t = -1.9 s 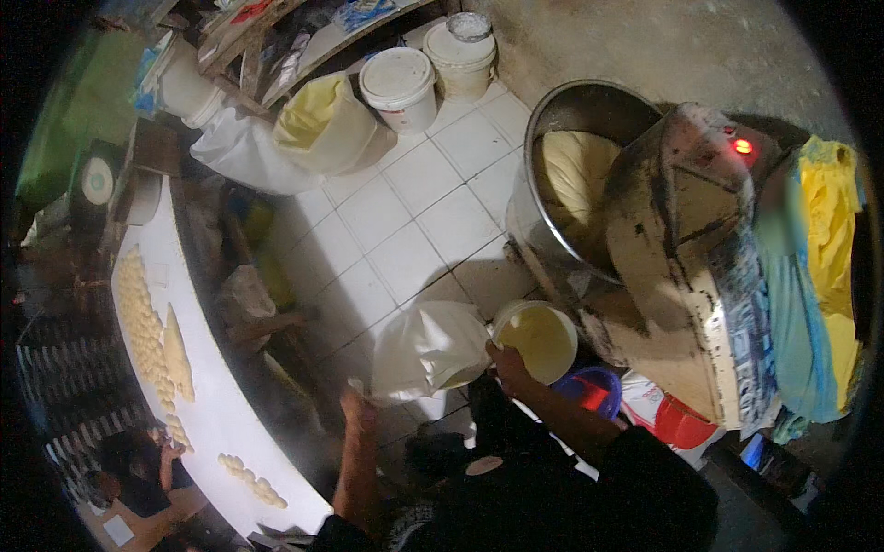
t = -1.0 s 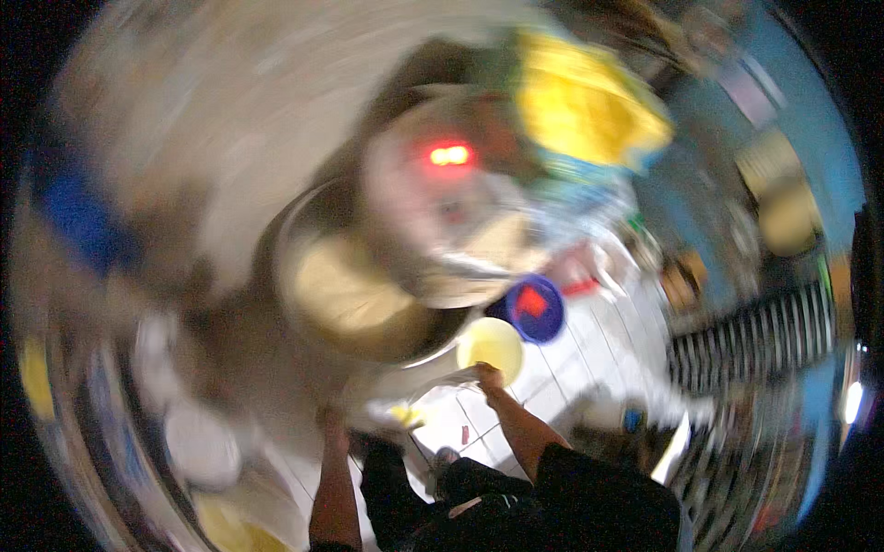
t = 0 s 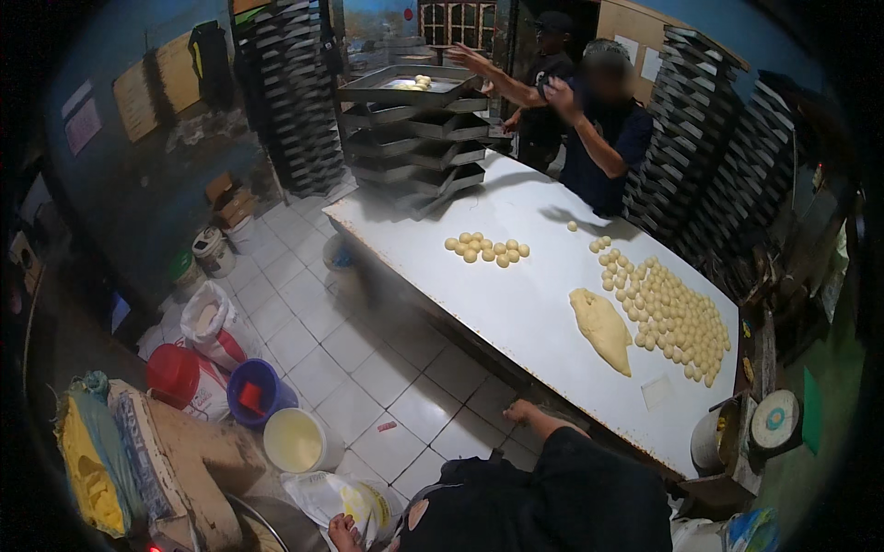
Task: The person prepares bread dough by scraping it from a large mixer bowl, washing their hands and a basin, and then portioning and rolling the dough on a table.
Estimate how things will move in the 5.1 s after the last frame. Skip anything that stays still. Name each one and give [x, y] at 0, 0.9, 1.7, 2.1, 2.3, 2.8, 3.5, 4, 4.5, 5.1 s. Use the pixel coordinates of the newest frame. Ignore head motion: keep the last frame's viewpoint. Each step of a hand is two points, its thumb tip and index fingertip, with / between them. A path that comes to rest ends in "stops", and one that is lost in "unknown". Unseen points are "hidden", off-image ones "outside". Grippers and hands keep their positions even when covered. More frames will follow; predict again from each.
left hand: [339, 520]/[344, 516] [385, 538]/[388, 539] [420, 547]/[423, 549] [399, 545]/[403, 547] [412, 551]/outside outside outside outside unknown
right hand: [499, 415]/[506, 414] [507, 434]/[511, 435] [489, 421]/[496, 423] [502, 429]/[506, 430] [503, 438]/[509, 437] [470, 438]/[475, 436] [320, 494]/[298, 507] [362, 525]/[359, 530] unknown

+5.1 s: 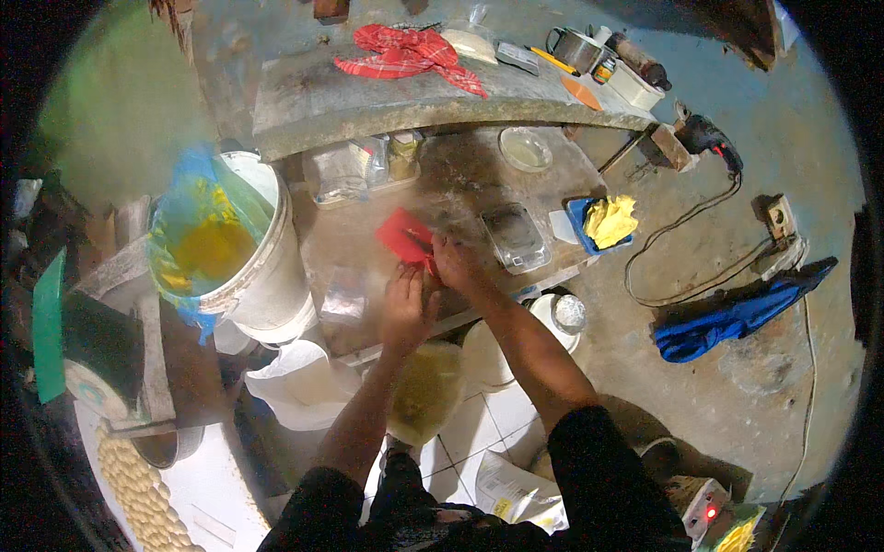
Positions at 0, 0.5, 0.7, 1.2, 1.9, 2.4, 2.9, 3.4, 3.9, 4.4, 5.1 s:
red-handled scissors: [427, 248] [594, 363] [652, 462] outside [605, 460] [651, 414] [687, 469] outside outside [623, 546] [569, 475]
red checkered cloth: [409, 55] [409, 55] [409, 55] [409, 55] [409, 55] [432, 39] [691, 471] [655, 537] [660, 546] [666, 502] [502, 39]
left hand: [431, 293]/[418, 269] [426, 290]/[413, 268] [436, 302]/[430, 278] [577, 474]/[586, 461] [506, 76]/[472, 37] [453, 39]/[455, 27] [699, 486]/[703, 472] [668, 525]/[671, 531] [667, 544]/[669, 543] [683, 490]/[685, 494] [516, 58]/[486, 7]
right hand: [440, 247]/[441, 227] [588, 387]/[586, 346] [640, 479]/[648, 445] outside/[616, 542] [606, 460]/[604, 455] [665, 425]/[641, 401] [693, 474]/[686, 457] outside/[648, 550] outside/[643, 548] [627, 543]/[639, 537] [574, 474]/[572, 474]

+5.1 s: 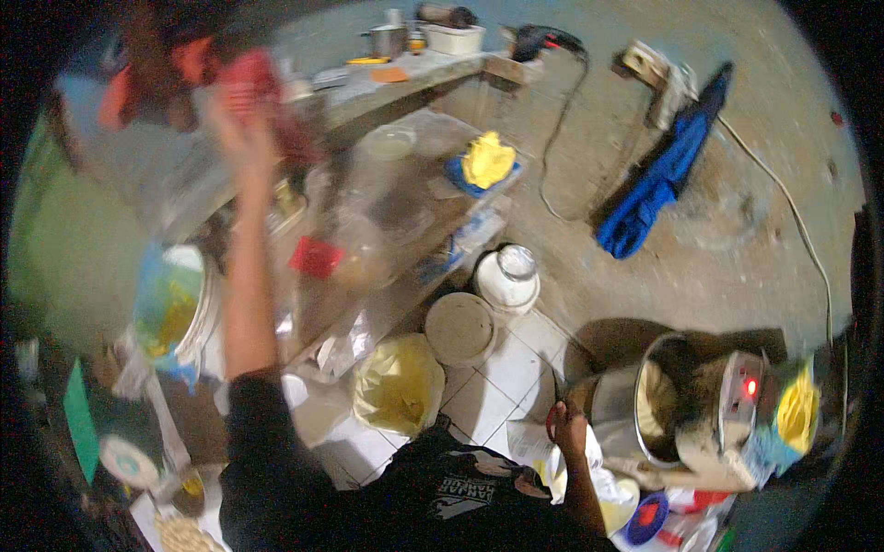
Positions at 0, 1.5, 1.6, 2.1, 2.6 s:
white plastic sack with yellow print: [541, 455] [536, 436] [534, 436] [520, 446] [516, 446]
red-handled scissors: [559, 408] [612, 516] [607, 514] [601, 515] [609, 521]
left hand: [272, 104]/[242, 88] [603, 508]/[616, 507] [598, 511]/[611, 512] [611, 507]/[610, 502] [616, 500]/[614, 499]
right hand: [563, 406]/[565, 407] [619, 510]/[612, 512] [611, 507]/[607, 511] [605, 508]/[604, 509] [616, 516]/[608, 516]

